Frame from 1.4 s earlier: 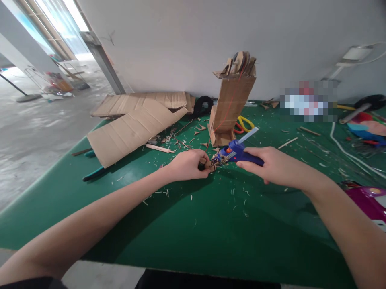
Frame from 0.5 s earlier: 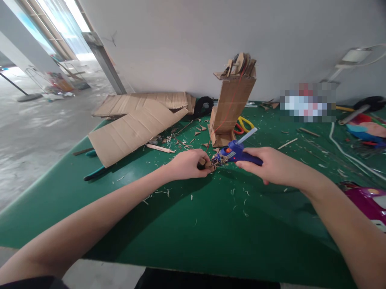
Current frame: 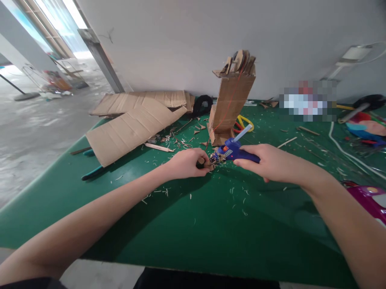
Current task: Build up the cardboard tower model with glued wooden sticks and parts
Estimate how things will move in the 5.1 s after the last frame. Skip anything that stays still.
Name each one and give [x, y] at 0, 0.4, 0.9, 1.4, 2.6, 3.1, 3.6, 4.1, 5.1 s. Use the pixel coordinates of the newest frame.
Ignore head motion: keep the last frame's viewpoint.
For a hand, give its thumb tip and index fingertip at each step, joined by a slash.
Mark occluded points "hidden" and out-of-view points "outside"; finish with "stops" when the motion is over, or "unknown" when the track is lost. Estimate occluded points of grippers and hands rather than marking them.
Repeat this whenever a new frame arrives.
blue hot glue gun: [234, 151] [234, 152] [236, 152] [233, 152] hidden [274, 130] [277, 127] [271, 132] [273, 135]
smaller cardboard disc: [201, 161] [201, 161] [201, 161] [202, 160] [203, 159] [203, 162] [203, 162] [203, 163] [190, 157]
left hand: [208, 171]/[206, 164] [207, 171]/[206, 166] [209, 171]/[206, 165] [209, 171]/[206, 165] [208, 170]/[207, 160] [212, 171]/[210, 161] [211, 172]/[210, 161] [210, 172]/[210, 161] [180, 127]/[179, 129]

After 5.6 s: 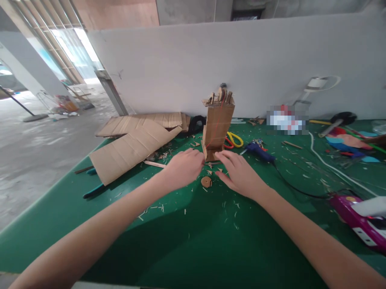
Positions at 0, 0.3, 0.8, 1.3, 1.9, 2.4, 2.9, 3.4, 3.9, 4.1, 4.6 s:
larger cardboard disc: [206, 182] [207, 182] [205, 177] [204, 171] [205, 172] [206, 173] stops
thin wooden stick: [212, 163] [222, 163] [222, 167] [216, 174] [215, 175] [214, 176] stops
left hand: [200, 161]/[198, 164] [210, 176]/[207, 164] [202, 182]/[204, 174] [203, 176]/[205, 167] [203, 178]/[205, 170] [204, 177]/[203, 177] [203, 177]/[204, 176] stops
right hand: [220, 170]/[215, 156] [232, 166]/[227, 165] [232, 169]/[229, 169] [223, 176]/[220, 175] [221, 177]/[218, 176] [219, 179]/[219, 180] [220, 178]/[221, 184] [222, 179]/[220, 183] [218, 177]/[223, 183] [217, 177]/[221, 184] [219, 179]/[218, 183]

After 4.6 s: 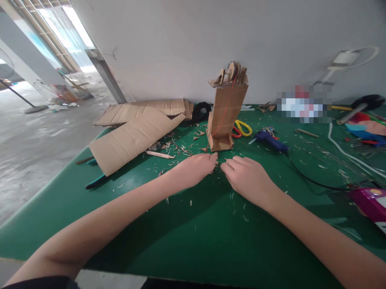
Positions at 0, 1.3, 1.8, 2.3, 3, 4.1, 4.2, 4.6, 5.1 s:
larger cardboard disc: [215, 164] [216, 164] [217, 145] [223, 150] [218, 161] [221, 166] [221, 165] [218, 165] [215, 164]
thin wooden stick: [220, 166] [218, 166] [226, 150] [228, 158] [226, 164] [226, 166] [226, 166] [225, 168] [222, 166]
left hand: [208, 166]/[212, 167] [208, 167]/[211, 167] [212, 155]/[216, 139] [222, 158]/[224, 144] [216, 166]/[226, 161] [218, 171]/[225, 165] [217, 171]/[225, 162] [218, 173]/[226, 163] [215, 170]/[220, 165]
right hand: [228, 170]/[227, 174] [223, 168]/[224, 176] [228, 152]/[226, 160] [230, 157]/[227, 159] [226, 164]/[234, 174] [225, 167]/[228, 177] [226, 167]/[225, 174] [229, 172]/[225, 177] [227, 169]/[228, 177]

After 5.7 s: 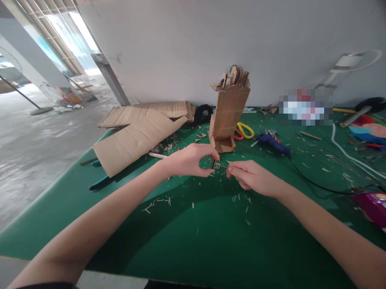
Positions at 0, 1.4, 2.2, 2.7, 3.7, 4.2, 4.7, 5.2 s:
larger cardboard disc: [213, 163] [207, 158] [208, 156] [213, 161] [217, 154] [216, 156] [216, 173] [216, 173]
smaller cardboard disc: hidden hidden hidden [193, 159] [213, 152] [208, 145] [209, 151] [208, 148]
thin wooden stick: [223, 166] [216, 164] [217, 163] [223, 163] [226, 158] [226, 160] [227, 167] [227, 167]
left hand: [212, 170]/[218, 165] [203, 164]/[211, 161] [199, 166]/[211, 154] [192, 165]/[196, 164] [212, 158]/[212, 149] [209, 156]/[211, 146] [209, 154]/[212, 151] [208, 148]/[208, 150]
right hand: [228, 168]/[231, 180] [228, 172]/[221, 173] [225, 168]/[221, 175] [230, 165]/[229, 171] [234, 163]/[232, 168] [234, 164]/[231, 168] [273, 143]/[276, 135] [276, 146]/[277, 143]

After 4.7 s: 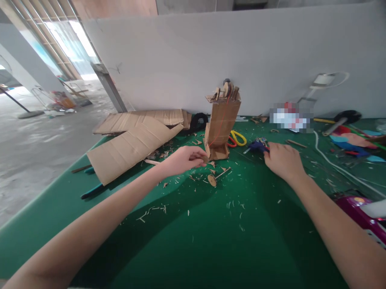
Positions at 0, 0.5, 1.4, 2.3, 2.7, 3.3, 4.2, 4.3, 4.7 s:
blue hot glue gun: [259, 146] [258, 148] [223, 144] [210, 151] stops
smaller cardboard disc: [204, 159] [203, 156] [199, 171] stops
left hand: [204, 162]/[207, 158] [203, 156]/[203, 158] [193, 175]/[200, 167] [199, 174]/[194, 172] stops
right hand: [263, 151]/[265, 144] [266, 154]/[267, 151] [223, 153]/[233, 161] [211, 159]/[220, 163] stops

